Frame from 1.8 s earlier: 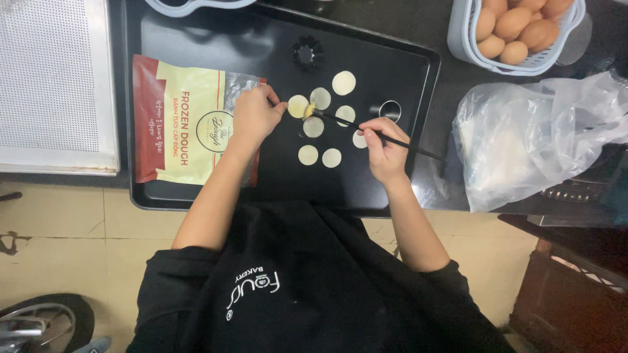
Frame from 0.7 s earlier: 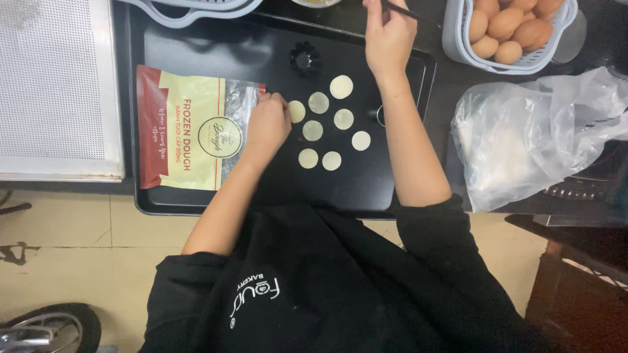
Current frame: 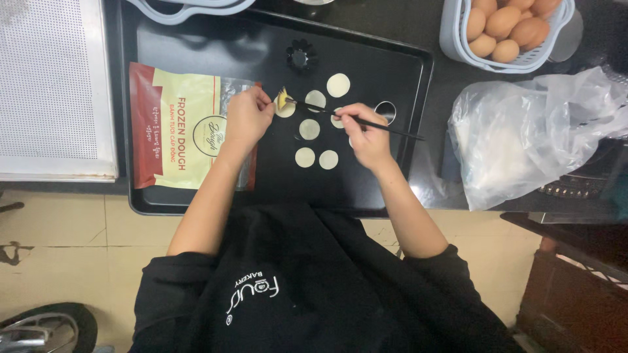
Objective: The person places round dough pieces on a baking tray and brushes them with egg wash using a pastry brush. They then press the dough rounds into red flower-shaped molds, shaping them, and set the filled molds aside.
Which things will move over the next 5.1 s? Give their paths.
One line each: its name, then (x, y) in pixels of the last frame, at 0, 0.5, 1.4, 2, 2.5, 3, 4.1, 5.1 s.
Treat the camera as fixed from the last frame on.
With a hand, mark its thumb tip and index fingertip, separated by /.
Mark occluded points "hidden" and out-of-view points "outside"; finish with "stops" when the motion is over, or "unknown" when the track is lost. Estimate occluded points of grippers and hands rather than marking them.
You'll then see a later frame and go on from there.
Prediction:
black-handled pastry brush: (351, 119) (372, 118) (422, 104) (377, 191) (399, 179) (385, 167) (401, 29) (422, 111)
left hand: (271, 104)/(268, 104) (273, 104)/(266, 106) (297, 154)/(295, 155) (292, 155)/(287, 154) (296, 158)/(293, 157) (286, 163)/(284, 161) (316, 158)/(309, 155) (330, 91)/(323, 77)
right hand: (344, 117)/(340, 114) (361, 113)/(356, 113) (422, 99)/(416, 97) (364, 185)/(362, 183) (392, 174)/(387, 172) (378, 163)/(373, 161) (389, 23)/(390, 32) (419, 104)/(414, 102)

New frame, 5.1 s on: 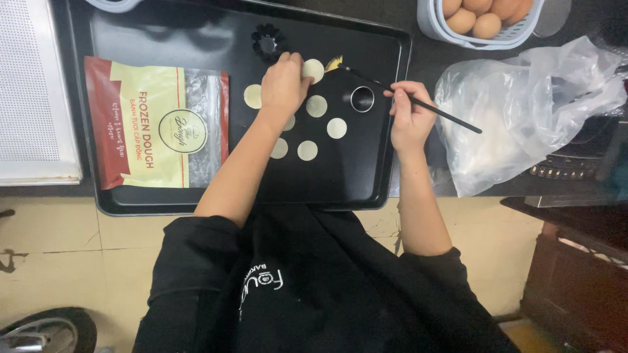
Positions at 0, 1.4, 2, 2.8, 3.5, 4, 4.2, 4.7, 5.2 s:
black-handled pastry brush: (402, 95) (374, 106) (376, 104) (399, 94) (386, 90) outside outside (408, 76) (361, 80)
pale dough round: (312, 71) (292, 56) stops
left hand: (309, 80)/(300, 65) (298, 71)/(285, 42) (304, 75)/(288, 42) (302, 75)/(288, 41) (302, 74)/(288, 41) (280, 61)/(275, 59) (280, 60)/(276, 60) (301, 70)/(299, 60) (279, 57)/(274, 52)
right hand: (398, 89)/(394, 87) (369, 101)/(364, 100) (369, 100)/(365, 98) (390, 85)/(386, 87) (379, 78)/(376, 82) outside outside (418, 72)/(411, 71) (357, 77)/(355, 75)

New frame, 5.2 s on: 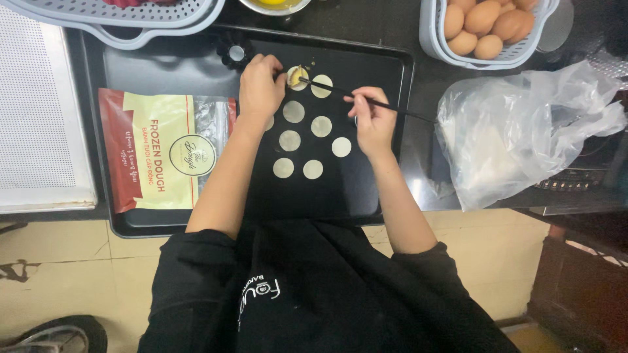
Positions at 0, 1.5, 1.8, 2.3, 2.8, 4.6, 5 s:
black-handled pastry brush: (363, 99) (418, 102) (368, 95) (339, 85) (430, 98) hidden (440, 146)
pale dough round: (297, 78) (278, 61) (273, 74) stops
left hand: (283, 77)/(278, 72) (265, 85)/(268, 79) (258, 79)/(251, 78) (259, 78)/(251, 80) (315, 86)/(319, 76) (264, 142)/(257, 143) (302, 147)/(298, 145)
right hand: (359, 97)/(357, 95) (416, 97)/(412, 97) (364, 90)/(360, 89) (332, 83)/(329, 83) (427, 92)/(423, 91) outside/(374, 3) (437, 141)/(433, 141)

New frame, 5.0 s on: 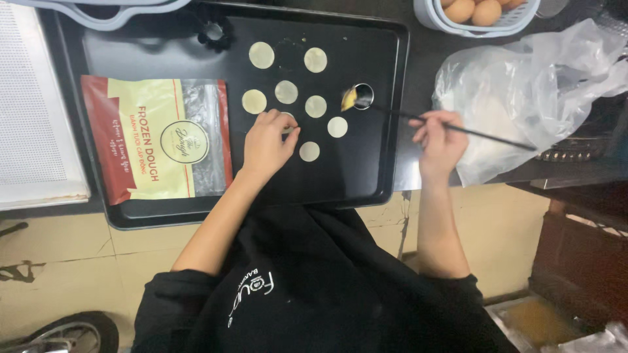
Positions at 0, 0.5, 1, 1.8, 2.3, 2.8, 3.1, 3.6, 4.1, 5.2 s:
black-handled pastry brush: (437, 122) (411, 156) (436, 156) (393, 155) (410, 164) (388, 175) (390, 176) (390, 188) (395, 176) (351, 188)
pale dough round: (309, 151) (309, 151) (309, 151) (309, 151) (309, 151) (309, 151) (309, 151) (309, 143) (307, 134) (307, 134)
left hand: (297, 130)/(292, 128) (326, 122)/(318, 122) (327, 125)/(323, 119) (316, 125)/(311, 120) (314, 129)/(306, 125) (295, 143)/(286, 140) (296, 144)/(286, 139) (297, 142)/(295, 139) (296, 153)/(294, 151) (295, 126)/(286, 123)
right hand: (434, 116)/(430, 116) (403, 151)/(400, 149) (426, 150)/(423, 147) (386, 151)/(383, 149) (397, 157)/(395, 155) (377, 165)/(374, 163) (378, 169)/(377, 164) (382, 186)/(380, 181) (391, 173)/(389, 168) (349, 184)/(345, 180)

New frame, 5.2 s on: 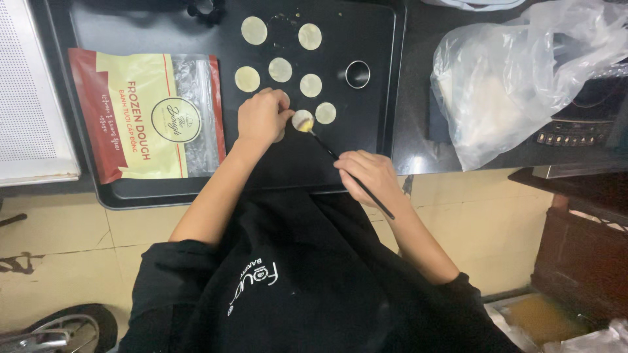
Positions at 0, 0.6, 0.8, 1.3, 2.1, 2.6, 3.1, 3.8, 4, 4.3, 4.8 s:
black-handled pastry brush: (346, 170) (362, 152) (423, 118) (379, 107) stops
red flower-shaped mold: hidden hidden hidden outside outside (226, 94) (263, 139) (268, 122) stops
left hand: (291, 113)/(282, 110) (268, 136)/(255, 139) (252, 135)/(250, 131) (185, 152)/(187, 149) (143, 156)/(139, 139) (222, 120)/(219, 96) (268, 149)/(256, 129) (271, 142)/(268, 144) (270, 136)/(266, 139) (267, 126)/(262, 129) (268, 128)/(255, 118)
right hand: (345, 168)/(342, 164) (358, 146)/(354, 142) (419, 124)/(418, 116) (375, 106)/(372, 91) outside (237, 80)/(234, 63) (287, 137)/(290, 124) (279, 139)/(280, 136) (279, 131)/(280, 128) (275, 122)/(279, 120) (272, 141)/(276, 113)

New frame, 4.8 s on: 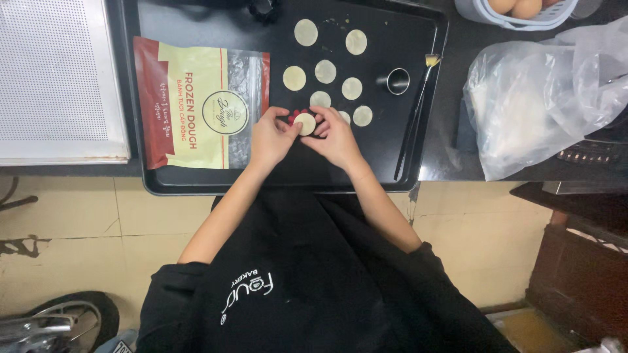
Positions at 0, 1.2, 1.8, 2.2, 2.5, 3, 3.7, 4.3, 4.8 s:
red flower-shaped mold: (298, 120) (310, 111) (314, 111) (317, 111) (319, 111) (318, 115) (327, 117) (325, 123) (325, 124)
pale dough round: (304, 124) (318, 118) (325, 120) (328, 121) (328, 120) (327, 124) (332, 133) stops
left hand: (299, 125)/(287, 115) (296, 107)/(308, 112) (299, 107)/(313, 112) (301, 107)/(315, 112) (303, 106)/(317, 110) (299, 106)/(315, 113) (308, 115)/(322, 119) stops
right hand: (302, 138)/(309, 110) (318, 112)/(320, 87) (322, 116)/(325, 85) (319, 121)/(326, 86) (321, 113)/(326, 86) (332, 121)/(328, 88) (329, 129)/(327, 95) (325, 126)/(324, 96) (334, 132)/(327, 96)

